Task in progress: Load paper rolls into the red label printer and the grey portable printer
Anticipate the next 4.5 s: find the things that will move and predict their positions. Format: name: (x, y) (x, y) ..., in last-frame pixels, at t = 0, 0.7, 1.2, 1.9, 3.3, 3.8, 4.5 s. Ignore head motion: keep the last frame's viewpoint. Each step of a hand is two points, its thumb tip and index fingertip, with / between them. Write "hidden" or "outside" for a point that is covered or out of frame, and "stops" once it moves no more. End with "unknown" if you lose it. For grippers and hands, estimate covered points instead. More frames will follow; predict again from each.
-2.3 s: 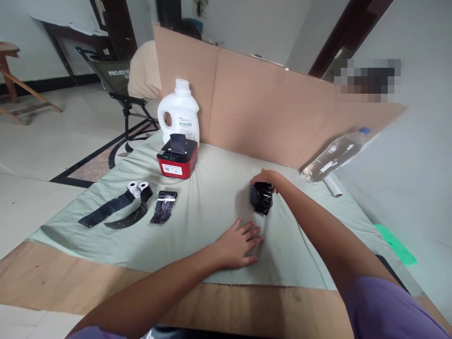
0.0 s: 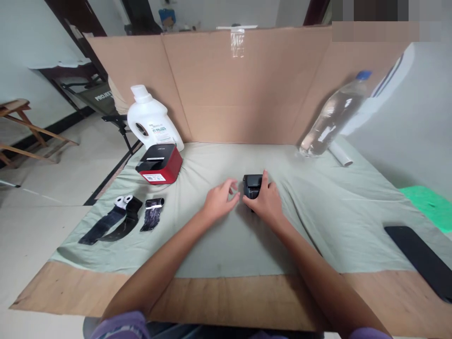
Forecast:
grey portable printer: (252, 188) (252, 189) (254, 191) (256, 191) (257, 197) (256, 191) (256, 191)
black paper roll with white core: hidden (252, 187) (252, 187) (252, 187) hidden (171, 205) (66, 211)
left hand: (238, 198)/(240, 186) (242, 167)/(240, 169) (251, 192)/(250, 175) (252, 165)/(248, 170) (255, 179)/(259, 175) (179, 204)/(174, 195) (81, 204)/(62, 208)
right hand: (245, 195)/(265, 171) (247, 200)/(267, 177) (249, 198)/(269, 178) (258, 193)/(271, 178) unknown

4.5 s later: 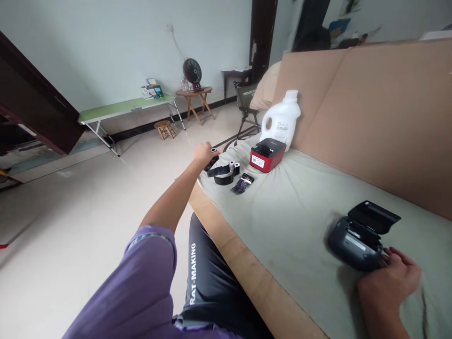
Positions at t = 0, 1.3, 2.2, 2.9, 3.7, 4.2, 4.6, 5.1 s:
black paper roll with white core: (213, 153) (224, 167) (225, 171) stops
black paper roll with white core: (237, 168) (237, 168) (237, 168) (238, 167) (370, 219) (371, 230) (359, 232) (359, 239)
left hand: (219, 154)/(211, 151) (229, 168)/(222, 163) (230, 173)/(223, 168) (241, 168)/(238, 167) (359, 213)/(351, 205) (366, 276)/(364, 262) (363, 275)/(363, 264) (355, 281)/(357, 284)
right hand: (390, 250)/(390, 253) (381, 254)/(382, 251) (382, 254)/(380, 249) (383, 254)/(380, 249) (369, 225)/(361, 210) (373, 231)/(363, 219) (364, 235)/(358, 227) (379, 236)/(378, 225)

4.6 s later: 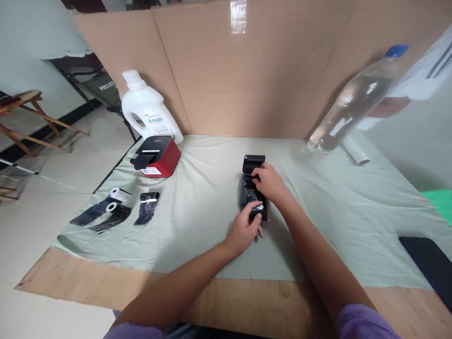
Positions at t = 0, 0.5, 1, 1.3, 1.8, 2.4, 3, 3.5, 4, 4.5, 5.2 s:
grey portable printer: (251, 187) (253, 191) (254, 188) (251, 190) (251, 192) (337, 168) (333, 161) (335, 164) (337, 167) (340, 170) (340, 170)
red label printer: (157, 157) (157, 157) (157, 157) (157, 157) (157, 157) (157, 157) (157, 157) (159, 156) (182, 156) (243, 187) (243, 188)
left hand: (263, 215)/(263, 204) (262, 223)/(264, 223) (261, 224)/(266, 226) (261, 224)/(266, 227) (262, 224)/(269, 228) (269, 242)/(280, 248) (258, 224)/(269, 224) (137, 153)/(141, 150) (158, 162)/(164, 151) (222, 194)/(223, 177) (223, 188)/(223, 176)
right hand: (257, 180)/(252, 177) (261, 177)/(258, 169) (255, 182)/(253, 173) (251, 183)/(256, 172) (246, 187)/(255, 172) (330, 167)/(348, 153) (314, 164)/(329, 153) (166, 172)/(176, 148) (180, 178)/(194, 143) (240, 211)/(264, 176) (239, 212)/(262, 176)

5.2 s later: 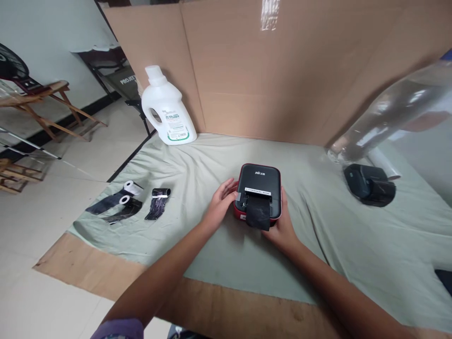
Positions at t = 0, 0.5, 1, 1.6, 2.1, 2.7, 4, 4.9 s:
black paper roll with white core: hidden (258, 189) (258, 189) (259, 186) (251, 185) (199, 176) (205, 183) (196, 174)
left hand: (237, 193)/(237, 180) (236, 193)/(239, 185) (243, 219)/(250, 201) (239, 219)/(253, 213) (223, 199)/(224, 185) (152, 169)/(185, 175) (198, 196)/(199, 175) (184, 181)/(184, 171)
right hand: (252, 221)/(280, 184) (254, 220)/(273, 188) (272, 187)/(263, 185) (256, 190)/(254, 193) (241, 176)/(237, 175) (193, 184)/(181, 170) (204, 178)/(195, 170) (188, 177)/(186, 177)

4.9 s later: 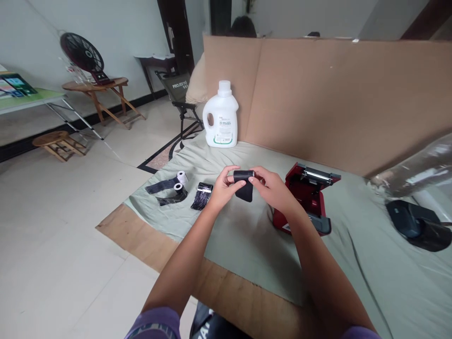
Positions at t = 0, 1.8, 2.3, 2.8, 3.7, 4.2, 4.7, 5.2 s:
white paper roll with black tail: (182, 178) (182, 178) (188, 166) (251, 180) (328, 196) (311, 203) (306, 205) (315, 207)
black paper roll with white core: (243, 177) hidden (193, 168) stops
right hand: (251, 179)/(246, 178) (184, 166)/(182, 164) (188, 170)/(180, 166) (259, 189)/(255, 181) (342, 200)/(325, 189) (313, 201)/(308, 201) (302, 201)/(301, 203) (339, 179)/(332, 181)

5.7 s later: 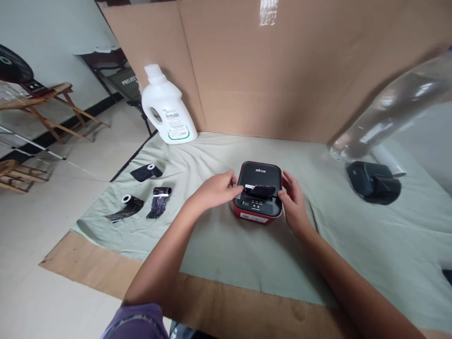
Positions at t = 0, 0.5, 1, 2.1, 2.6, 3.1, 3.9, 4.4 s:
red label printer: (258, 192) (259, 192) (259, 192) hidden (260, 192) (261, 192) (168, 150) (170, 149)
black paper roll with white core: (153, 170) (153, 170) (153, 170) (138, 193) (140, 189) (145, 193) stops
left hand: (244, 188)/(237, 190) (240, 189)/(241, 189) (221, 173)/(217, 175) (136, 182)/(129, 190) (142, 181)/(137, 187) (218, 188)/(221, 180) unknown

